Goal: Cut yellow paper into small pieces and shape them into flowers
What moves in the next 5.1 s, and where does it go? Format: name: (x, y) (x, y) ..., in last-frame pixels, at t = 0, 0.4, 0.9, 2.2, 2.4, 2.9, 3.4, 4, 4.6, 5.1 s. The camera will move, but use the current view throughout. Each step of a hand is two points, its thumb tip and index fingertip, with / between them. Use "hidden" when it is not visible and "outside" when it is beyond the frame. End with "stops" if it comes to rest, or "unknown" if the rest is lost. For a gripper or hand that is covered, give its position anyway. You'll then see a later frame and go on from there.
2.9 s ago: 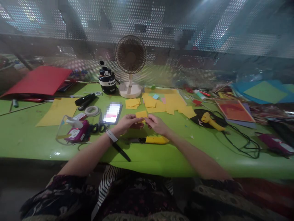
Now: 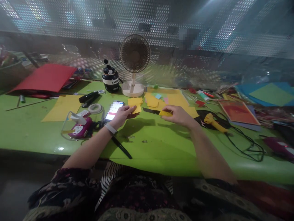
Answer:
yellow and black utility knife: (164, 113) (167, 118) (167, 120) (163, 120) (163, 120) (162, 120) (162, 122) (155, 130) (150, 133) (150, 133)
small folded yellow paper: (137, 109) (137, 109) (138, 109) (141, 115) (141, 115) (141, 114) (143, 117) (141, 113) (155, 101) hidden
left hand: (136, 107)/(134, 110) (136, 107)/(134, 110) (137, 108)/(133, 112) (142, 114)/(140, 115) (142, 114)/(140, 116) (141, 113)/(138, 115) (143, 115)/(138, 118) (140, 112)/(136, 115) (144, 115)/(142, 116) (146, 118)/(144, 119)
right hand: (162, 117)/(161, 114) (162, 114)/(161, 117) (163, 117)/(158, 116) (157, 123)/(154, 118) (156, 124)/(154, 120) (155, 124)/(152, 120) (154, 127)/(151, 124) (152, 135)/(150, 132) (154, 100)/(158, 104) (173, 113)/(173, 114)

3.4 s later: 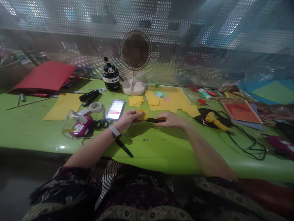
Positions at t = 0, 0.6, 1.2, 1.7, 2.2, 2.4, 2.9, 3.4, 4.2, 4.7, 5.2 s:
yellow and black utility knife: (163, 121) (156, 129) (151, 132) stops
small folded yellow paper: (143, 115) (141, 111) (156, 100) hidden hidden hidden hidden hidden hidden hidden hidden
yellow paper strip: (174, 104) (174, 104) (175, 105) (176, 106) (138, 117) (138, 114) (144, 117) (146, 114) (146, 115) (146, 113) (149, 112)
left hand: (144, 113)/(139, 116) (141, 110)/(137, 113) (144, 113)/(143, 114) (147, 116)/(145, 118) unknown
right hand: (155, 125)/(152, 122) (153, 134)/(150, 130) (155, 98)/(159, 102) (174, 111)/(174, 112) (141, 130)/(139, 132) (137, 130)/(136, 132) (147, 107)/(147, 109) (147, 107)/(146, 102) (149, 106)/(146, 106) (149, 103)/(150, 108) (153, 99)/(155, 104)

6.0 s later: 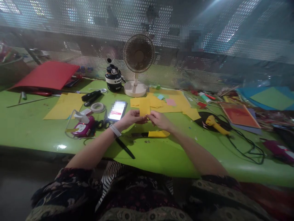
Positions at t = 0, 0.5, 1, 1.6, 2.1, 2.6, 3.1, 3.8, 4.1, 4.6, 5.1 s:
yellow and black utility knife: (152, 134) (152, 134) (152, 134) (164, 123) (168, 124) (165, 124) (164, 125) (162, 127) (161, 126) (162, 124) (158, 130)
yellow paper strip: (145, 107) (145, 109) (138, 105) (137, 106) (138, 107) (141, 112) (143, 114) (142, 114) (141, 112) (141, 113) (141, 115)
left hand: (146, 118)/(146, 116) (142, 110)/(141, 113) (139, 107)/(138, 108) (138, 105)/(136, 108) (139, 106)/(136, 110) (143, 110)/(142, 111) (145, 113)/(144, 114) (145, 112)/(144, 113) (143, 111)/(142, 112) (144, 111)/(142, 112) (145, 114)/(143, 112)
right hand: (145, 114)/(152, 119) (145, 116)/(152, 120) (147, 124)/(148, 125) (164, 126)/(158, 124) (163, 122)/(157, 120) (161, 125)/(155, 121) (159, 126)/(154, 122) (158, 128)/(153, 125) (157, 127)/(152, 124) (156, 125)/(152, 122) (155, 132)/(152, 130)

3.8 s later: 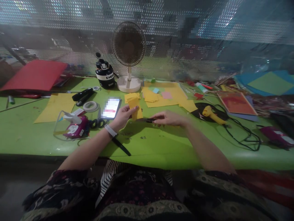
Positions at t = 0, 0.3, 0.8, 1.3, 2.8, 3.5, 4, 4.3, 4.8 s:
yellow and black utility knife: (157, 122) (156, 120) (157, 119) (153, 125) (154, 127) stops
yellow paper strip: (136, 109) (135, 108) (135, 109) (135, 111) (142, 113) (143, 112) (144, 114) stops
left hand: (138, 108)/(138, 109) (137, 106)/(136, 108) (137, 107)/(137, 108) (139, 110)/(137, 108) (140, 107)/(144, 111) (144, 115)/(147, 115) (144, 115)/(147, 114) (145, 116)/(147, 116) (147, 119)/(145, 122)
right hand: (153, 122)/(148, 120) (152, 122)/(148, 120) (151, 120)/(147, 117) (151, 127)/(148, 125) (144, 115)/(146, 119) (145, 114)/(148, 117) (148, 110)/(152, 110) stops

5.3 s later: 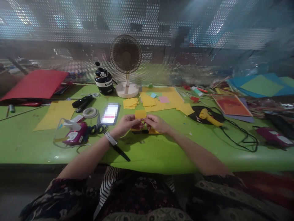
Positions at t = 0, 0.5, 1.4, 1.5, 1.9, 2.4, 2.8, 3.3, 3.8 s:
yellow and black utility knife: (152, 131) (152, 131) (152, 131) (152, 131) (159, 122) (161, 120) (160, 123) (159, 121) (159, 120)
yellow paper strip: (141, 115) (137, 118) (136, 114) (135, 114) (133, 110) (135, 112) (136, 115) (138, 115) (140, 117)
left hand: (143, 120)/(142, 121) (139, 118)/(138, 120) (135, 111)/(132, 115) (134, 110)/(130, 114) (131, 108)/(127, 113) (132, 109)/(129, 114) (135, 111)/(134, 113) (139, 117)/(138, 115) (138, 115)/(139, 119)
right hand: (142, 120)/(147, 124) (147, 114)/(151, 119) (146, 136)/(147, 128) (149, 137)/(150, 129) (156, 122)/(157, 126) (156, 117)/(156, 119) (152, 121)/(153, 123) (152, 123)/(150, 121) (151, 125)/(148, 122)

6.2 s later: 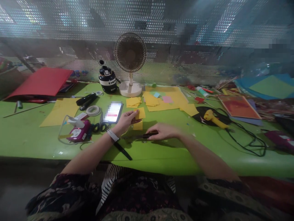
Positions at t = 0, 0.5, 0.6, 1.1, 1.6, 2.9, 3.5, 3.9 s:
yellow paper strip: (141, 113) (143, 119) (144, 115) (132, 112) hidden hidden hidden hidden
small yellow paper rectangle: (138, 125) (138, 125) (138, 125) (138, 125) (138, 117) (138, 113) (140, 114) (141, 115)
left hand: (139, 112)/(138, 116) (144, 115)/(143, 120) (143, 114)/(142, 119) (132, 107)/(134, 109) (132, 106)/(132, 107) (143, 116)/(143, 115) (143, 117)/(142, 116) (143, 117)/(141, 114)
right hand: (149, 139)/(147, 138) (144, 117)/(148, 120) (145, 112)/(150, 115) (145, 111)/(147, 109) (140, 114)/(143, 112) (142, 114)/(147, 115) (145, 110)/(148, 112) (151, 104)/(150, 112)

